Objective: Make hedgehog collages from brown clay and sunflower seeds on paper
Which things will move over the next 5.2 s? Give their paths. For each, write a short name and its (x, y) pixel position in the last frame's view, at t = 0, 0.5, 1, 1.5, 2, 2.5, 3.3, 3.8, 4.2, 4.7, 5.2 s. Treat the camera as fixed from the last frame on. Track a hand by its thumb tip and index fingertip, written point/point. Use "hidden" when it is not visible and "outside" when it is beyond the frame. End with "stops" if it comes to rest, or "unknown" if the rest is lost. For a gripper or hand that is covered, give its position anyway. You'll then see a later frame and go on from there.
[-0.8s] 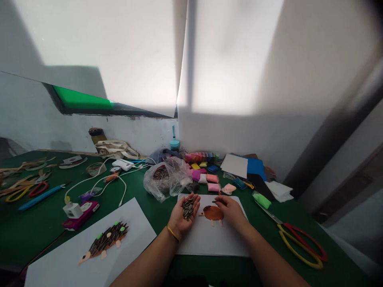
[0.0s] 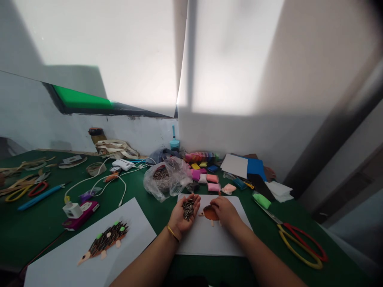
sunflower seed: hidden hidden hidden hidden hidden hidden hidden (215, 197) (215, 205) (212, 205) (212, 206)
right hand: (214, 204)/(209, 205) (212, 204)/(209, 206) (214, 204)/(208, 202) (211, 205)/(207, 205) (210, 205)/(206, 206) (210, 205)/(205, 206) (200, 201)/(196, 201) (219, 198)/(214, 198) (219, 206)/(214, 204) (215, 206)/(211, 206) (214, 205)/(211, 207)

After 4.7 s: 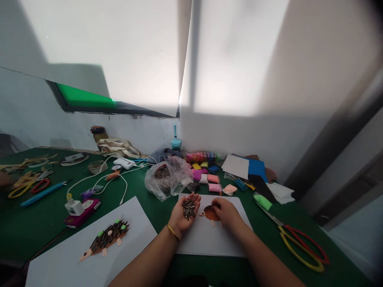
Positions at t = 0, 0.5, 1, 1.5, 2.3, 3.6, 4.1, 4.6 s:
sunflower seed: hidden hidden hidden hidden (198, 205) (215, 206) stops
right hand: (216, 206)/(212, 206) (215, 205)/(212, 207) (214, 206)/(211, 207) (216, 206)/(212, 204) (203, 207)/(199, 208) (218, 205)/(215, 206) stops

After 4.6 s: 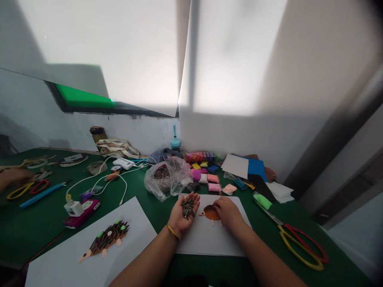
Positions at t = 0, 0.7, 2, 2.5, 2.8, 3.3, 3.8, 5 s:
right hand: (216, 204)/(213, 207) (216, 205)/(213, 206) (223, 204)/(220, 203) (219, 206)/(216, 207) (219, 205)/(216, 208) (218, 205)/(215, 208) (220, 206)/(216, 203) (197, 205)/(194, 206)

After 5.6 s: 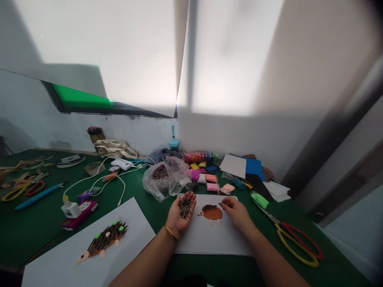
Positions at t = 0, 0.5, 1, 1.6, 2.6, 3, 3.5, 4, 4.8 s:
left hand: (183, 197)/(188, 193) (183, 197)/(188, 194) (183, 197)/(188, 194) (183, 197)/(189, 194) (183, 197)/(189, 194) (185, 197)/(192, 194) (187, 198)/(195, 196) (184, 197)/(190, 194) (184, 197)/(191, 194)
right hand: (223, 204)/(221, 204) (223, 207)/(221, 207) (219, 206)/(216, 206) (217, 205)/(216, 209) (218, 206)/(215, 207) (207, 208)/(203, 207) (204, 200)/(201, 202) (226, 203)/(223, 204) (219, 206)/(218, 209)

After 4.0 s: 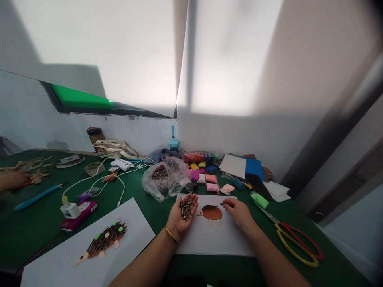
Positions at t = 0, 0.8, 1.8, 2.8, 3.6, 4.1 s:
right hand: (225, 203)/(222, 204) (219, 206)/(217, 209) (220, 207)/(216, 208) (219, 207)/(215, 207) (221, 207)/(214, 203) (198, 205)/(193, 203)

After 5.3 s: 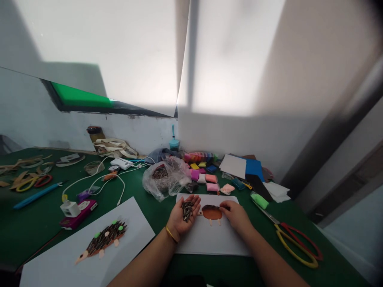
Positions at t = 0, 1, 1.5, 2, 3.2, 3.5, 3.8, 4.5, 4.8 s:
sunflower seed: hidden hidden hidden hidden (214, 206) (216, 207) (215, 207) (223, 206) (224, 208)
right hand: (222, 207)/(220, 207) (220, 208)/(218, 209) (211, 206)/(208, 205) (210, 195)/(207, 195) (216, 206)/(213, 205) (218, 208)/(216, 206) (218, 207)/(214, 207) (226, 203)/(224, 203) (228, 207)/(224, 207)

